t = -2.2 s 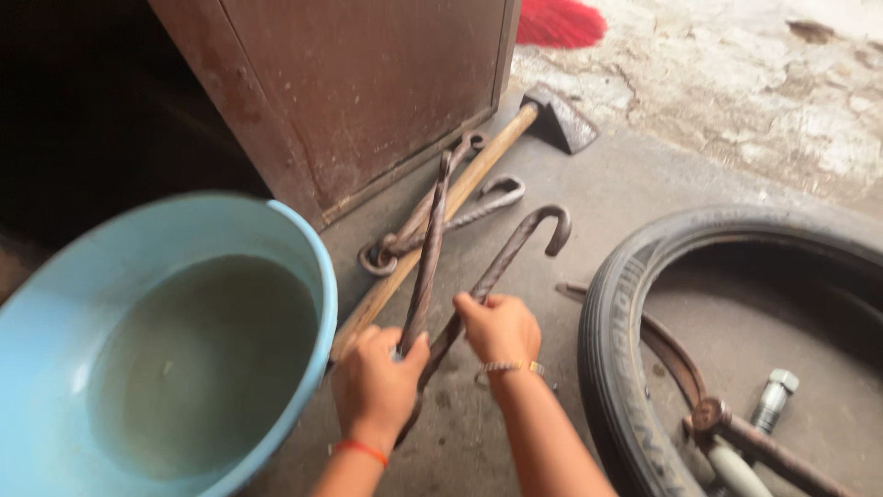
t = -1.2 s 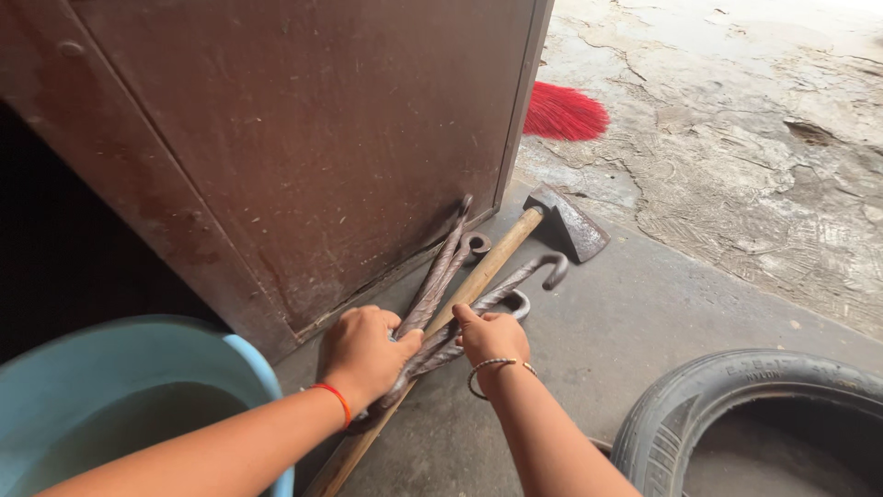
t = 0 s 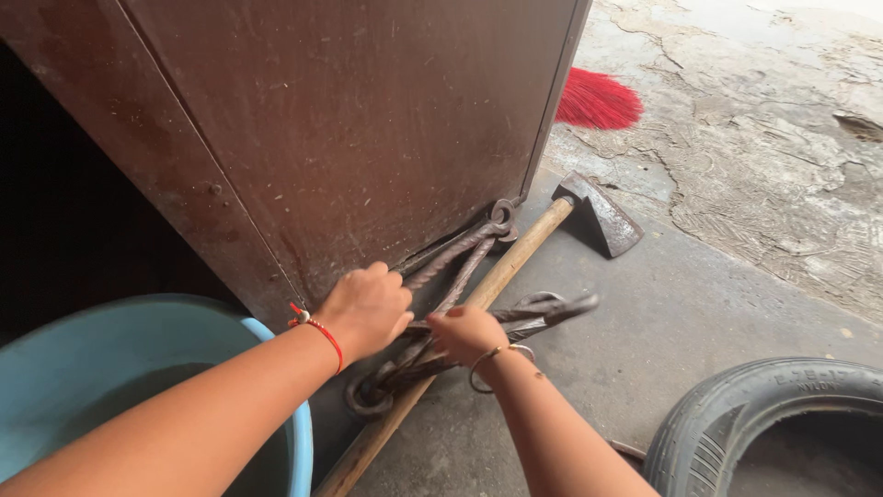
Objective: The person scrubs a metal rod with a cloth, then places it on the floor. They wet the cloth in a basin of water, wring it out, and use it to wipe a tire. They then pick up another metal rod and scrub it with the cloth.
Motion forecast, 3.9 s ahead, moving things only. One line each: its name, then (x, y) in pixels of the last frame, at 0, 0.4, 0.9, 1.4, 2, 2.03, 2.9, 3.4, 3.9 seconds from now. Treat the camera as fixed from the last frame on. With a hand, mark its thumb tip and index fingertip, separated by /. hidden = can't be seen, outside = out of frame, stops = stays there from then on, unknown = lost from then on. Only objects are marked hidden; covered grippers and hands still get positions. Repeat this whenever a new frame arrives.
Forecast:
linked twisted metal rod with hook: (499, 316) (500, 325) (462, 317) stops
blue-grey patterned cloth: hidden hidden (364, 367) (268, 389) (181, 402) (181, 403) (121, 460) (112, 427) (18, 484)
left hand: (412, 317)/(396, 308) (396, 348)/(391, 347) (377, 311)/(373, 318) (275, 338)/(286, 330) (100, 387)/(115, 375) (93, 386)/(110, 373) (59, 367)/(80, 350) (27, 383)/(51, 353) outside
right hand: (429, 315)/(438, 335) (423, 357)/(430, 357) (375, 332)/(388, 335) (285, 364)/(289, 349) (211, 373)/(225, 369) (215, 370)/(232, 364) (75, 413)/(110, 390) (95, 328)/(110, 332) outside/(79, 433)

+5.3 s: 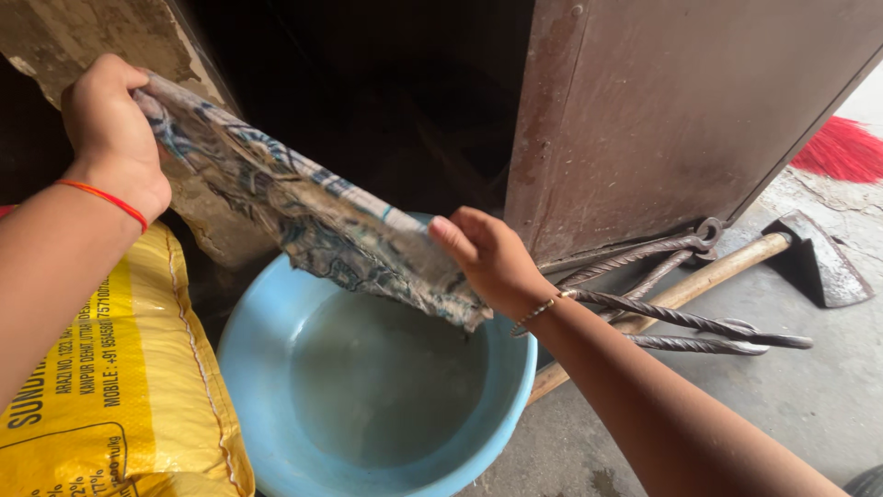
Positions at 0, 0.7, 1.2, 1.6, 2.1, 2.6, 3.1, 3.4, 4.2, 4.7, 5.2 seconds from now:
blue-grey patterned cloth: (324, 221) (369, 248) (363, 242) (382, 247) (396, 222) (426, 342) (425, 334) (415, 355) (373, 245) (353, 135) (418, 322)
left hand: (136, 70)/(139, 88) (347, 124)/(336, 110) (261, 90)/(266, 64) (300, 160)/(293, 136) (325, 155)/(315, 153) (367, 413)/(377, 415) (338, 408)/(350, 398) (336, 428)/(337, 413) (267, 175)/(263, 172) outside (373, 368)/(373, 362)
right hand: (430, 229)/(446, 249) (356, 255)/(390, 231) (435, 247)/(454, 263) (469, 189)/(469, 201) (452, 177)/(443, 175) (442, 429)/(447, 423) (428, 409)/(431, 400) (444, 432)/(441, 431) (460, 179)/(465, 176) (468, 32)/(480, 24) (461, 370)/(461, 369)

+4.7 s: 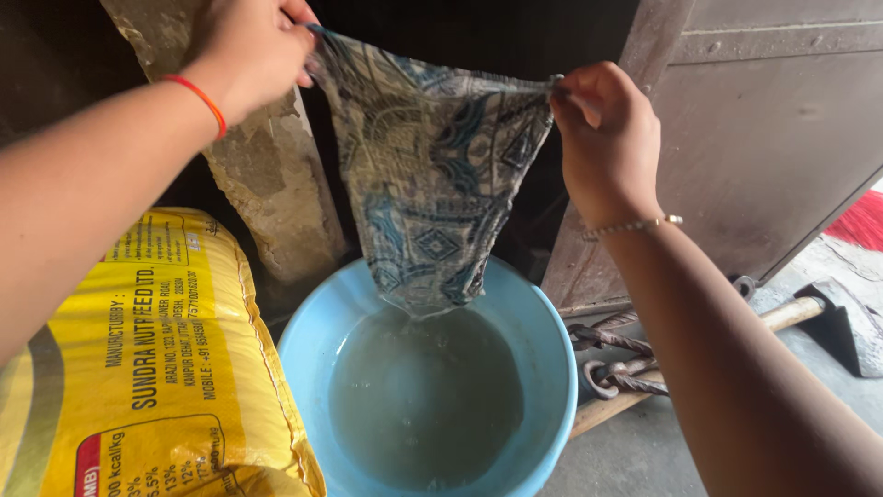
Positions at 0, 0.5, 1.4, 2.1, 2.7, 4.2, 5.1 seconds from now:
blue-grey patterned cloth: (428, 179) (446, 353) (445, 382) (435, 283) (437, 222) (437, 368) (446, 270)
left hand: (312, 44)/(314, 46) (400, 394)/(399, 388) (389, 465)/(393, 450) (346, 218)/(331, 217) (333, 79)/(319, 90) (420, 451)/(426, 417) (434, 190)/(431, 194)
right hand: (549, 106)/(560, 100) (485, 405)/(484, 403) (471, 472)/(476, 474) (541, 236)/(548, 236) (576, 126)/(580, 125) (453, 420)/(446, 421) (444, 340)/(444, 344)

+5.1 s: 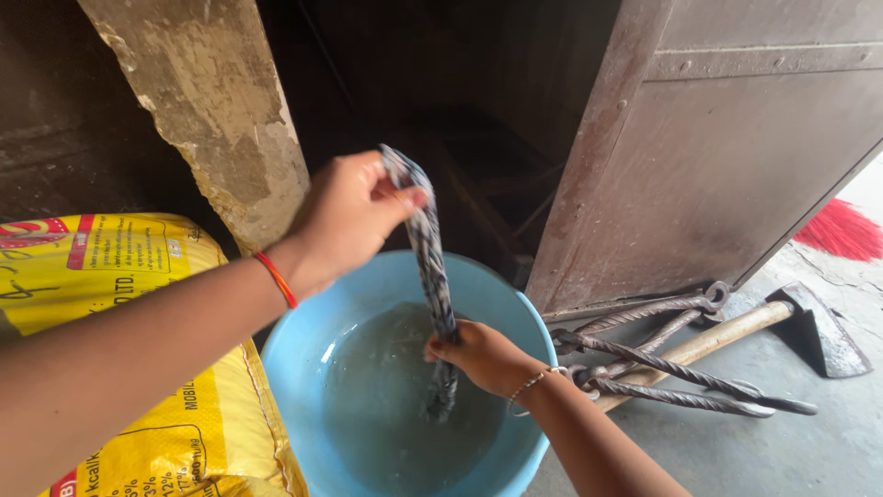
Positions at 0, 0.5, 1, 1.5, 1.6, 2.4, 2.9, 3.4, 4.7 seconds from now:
blue-grey patterned cloth: (435, 276) (417, 319) (424, 320) (442, 331) (452, 331) (457, 317) (438, 349) (435, 338) (451, 356)
left hand: (423, 198)/(419, 201) (358, 296)/(362, 294) (438, 330)/(441, 323) (424, 318)/(438, 307) (442, 321)/(455, 312) (448, 345)/(460, 315) (451, 380)/(441, 374) (415, 349)/(411, 336) (422, 359)/(421, 355)
right hand: (433, 346)/(432, 350) (459, 310)/(464, 292) (443, 280)/(440, 268) (485, 320)/(465, 337) (482, 308)/(448, 327) (478, 308)/(475, 315) (449, 322)/(441, 303) (434, 353)/(444, 306) (447, 372)/(470, 369)

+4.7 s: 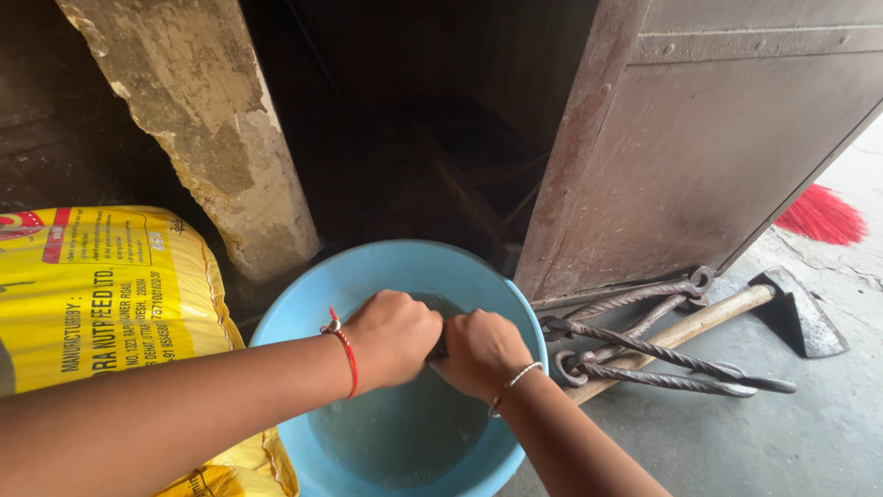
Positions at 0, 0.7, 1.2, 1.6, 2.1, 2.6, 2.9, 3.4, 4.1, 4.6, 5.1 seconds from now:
blue-grey patterned cloth: (440, 342) (439, 337) (437, 354) (431, 339) (430, 317) (427, 309) (419, 305) (420, 310) (429, 275) (425, 284) (387, 262)
left hand: (410, 346)/(409, 342) (426, 363)/(409, 358) (425, 324)/(425, 318) (415, 318)/(418, 314) (451, 363)/(438, 356) (453, 351)/(415, 337) (423, 347)/(401, 340) (428, 277)/(426, 273) (428, 305)/(412, 306) (422, 300)/(380, 287) (402, 274)/(357, 278)
right hand: (436, 358)/(459, 355) (448, 344)/(446, 327) (415, 361)/(412, 371) (432, 348)/(441, 343) (447, 327)/(454, 321) (436, 302)/(446, 289) (427, 312)/(432, 298) (400, 324)/(394, 338) (439, 284)/(447, 279) (414, 256)/(424, 247) (382, 227)/(396, 217)

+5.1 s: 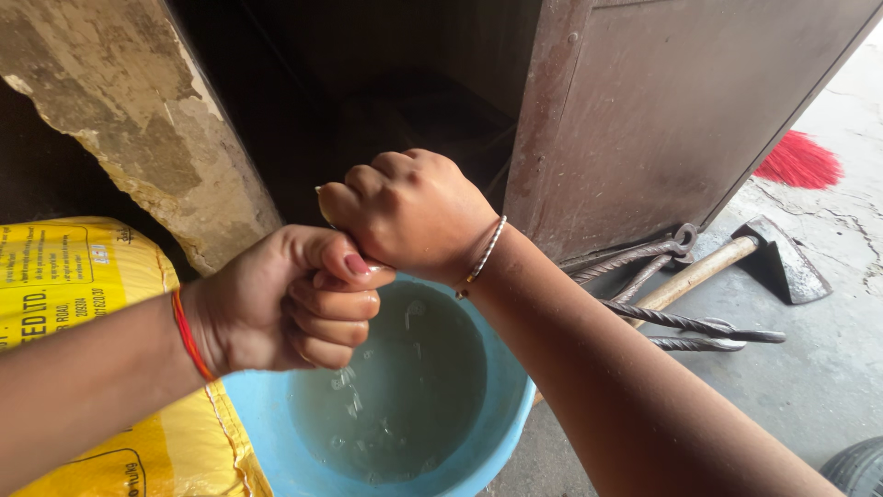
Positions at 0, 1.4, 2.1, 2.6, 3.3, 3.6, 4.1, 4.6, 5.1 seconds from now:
blue-grey patterned cloth: (345, 255) (541, 371) outside outside outside outside outside outside outside
left hand: (360, 268)/(309, 277) (538, 371)/(531, 367) outside outside outside outside outside outside outside
right hand: (338, 217)/(353, 204) (559, 389)/(575, 376) outside outside outside outside outside outside outside

